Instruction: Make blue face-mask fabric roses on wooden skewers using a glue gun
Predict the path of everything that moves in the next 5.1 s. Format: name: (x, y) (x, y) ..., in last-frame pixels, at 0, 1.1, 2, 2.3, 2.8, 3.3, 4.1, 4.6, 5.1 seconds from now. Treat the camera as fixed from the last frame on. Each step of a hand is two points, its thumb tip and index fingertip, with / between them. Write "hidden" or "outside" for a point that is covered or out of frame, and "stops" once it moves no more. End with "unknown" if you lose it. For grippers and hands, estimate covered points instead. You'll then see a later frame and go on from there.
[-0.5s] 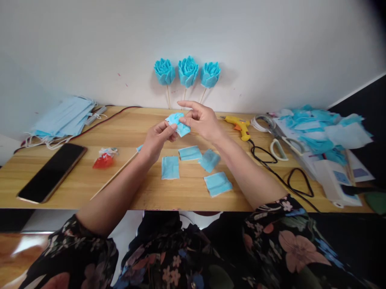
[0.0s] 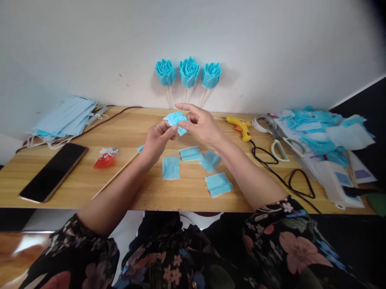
ruffled strip of blue mask-fabric petals: (177, 122) (177, 120) (176, 122) (175, 121) (177, 121) (175, 119) (179, 125) (184, 126) (190, 129)
left hand: (180, 126)/(176, 134) (174, 121)/(177, 135) (176, 127)/(172, 133) (176, 126)/(171, 133) (180, 127)/(176, 135) (174, 123)/(171, 132) (172, 118)/(177, 126) (187, 134)/(188, 132) (189, 137)/(189, 125)
right hand: (178, 123)/(174, 106) (180, 121)/(176, 101) (179, 127)/(172, 107) (181, 123)/(174, 107) (179, 125)/(175, 107) (188, 107)/(177, 106) (186, 122)/(185, 108) (203, 119)/(193, 119) (193, 130)/(191, 127)

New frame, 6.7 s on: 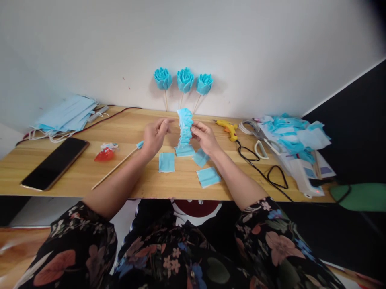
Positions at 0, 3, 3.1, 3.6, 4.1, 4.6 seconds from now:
ruffled strip of blue mask-fabric petals: (185, 128) (195, 123) (195, 124) (188, 126) (185, 129) (189, 127)
left hand: (170, 118)/(174, 126) (202, 210)/(205, 197) (200, 224)/(205, 207) (175, 143)/(176, 135) (184, 121)/(180, 125) (188, 119)/(185, 123)
right hand: (189, 128)/(187, 126) (199, 124)/(197, 121) (201, 122)/(198, 120) (193, 126)/(189, 119) (190, 126)/(187, 120) (191, 125)/(188, 125)

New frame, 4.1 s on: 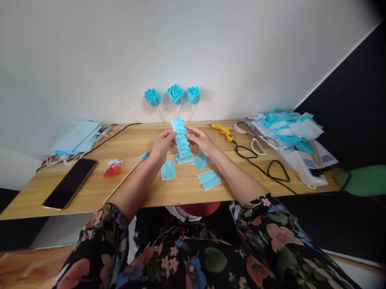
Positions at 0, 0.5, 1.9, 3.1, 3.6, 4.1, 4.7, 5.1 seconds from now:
ruffled strip of blue mask-fabric petals: (182, 138) (185, 135) (172, 128) (179, 138) stops
left hand: (179, 131)/(177, 134) (182, 129)/(181, 132) (166, 125)/(165, 130) (174, 137)/(176, 137) (186, 145)/(190, 143) (157, 122)/(155, 118) (160, 112)/(160, 113) (161, 112)/(162, 113)
right hand: (185, 135)/(183, 129) (186, 134)/(184, 134) (182, 137)/(180, 138) (185, 136)/(187, 146) (192, 136)/(191, 142) (191, 137)/(189, 140) stops

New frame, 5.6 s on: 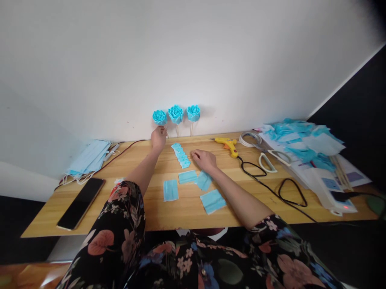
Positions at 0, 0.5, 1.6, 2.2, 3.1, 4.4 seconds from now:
left hand: (165, 130)/(166, 129) (151, 129)/(149, 121) (164, 125)/(150, 109) (170, 148)/(168, 139) (177, 159)/(180, 150) (177, 158)/(181, 151)
right hand: (193, 154)/(192, 156) (193, 154)/(192, 156) (193, 154)/(191, 156) (194, 151)/(194, 158) (192, 129)/(194, 131) (192, 128)/(194, 131)

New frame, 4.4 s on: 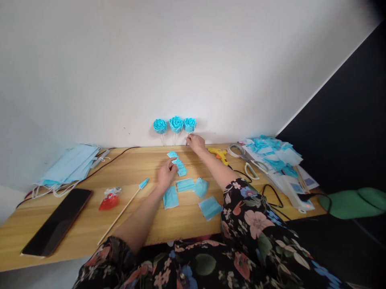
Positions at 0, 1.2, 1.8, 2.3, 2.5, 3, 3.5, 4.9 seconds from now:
blue and white mask-fabric square: (171, 197) (171, 197) (171, 197) (171, 197) (171, 197) (171, 197) (175, 193) (182, 169)
left hand: (174, 166)/(177, 159) (174, 166)/(177, 160) (170, 162)/(171, 157) (161, 156)/(163, 152) (160, 156)/(162, 153) (168, 155)/(173, 154) (164, 153)/(169, 148) (180, 162)/(176, 165)
right hand: (187, 137)/(189, 140) (198, 155)/(200, 162) (196, 157)/(194, 159) (195, 159)/(195, 164) (193, 160)/(192, 162) (172, 192)/(165, 169) (176, 187)/(171, 177) (187, 167)/(183, 158)

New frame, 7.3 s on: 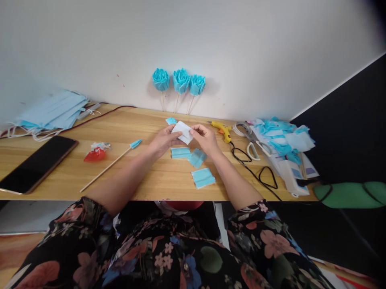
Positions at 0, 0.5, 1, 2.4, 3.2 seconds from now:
blue and white mask-fabric square: (183, 132) (180, 129) (178, 126) (180, 129) (188, 126)
left hand: (184, 133)/(184, 128) (178, 129)/(175, 124) (177, 128)/(174, 123) (181, 134)/(178, 119) (181, 127)/(175, 114)
right hand: (190, 131)/(189, 132) (194, 129)/(192, 118) (189, 134)/(184, 129) (188, 132)/(190, 118) (189, 133)/(187, 121)

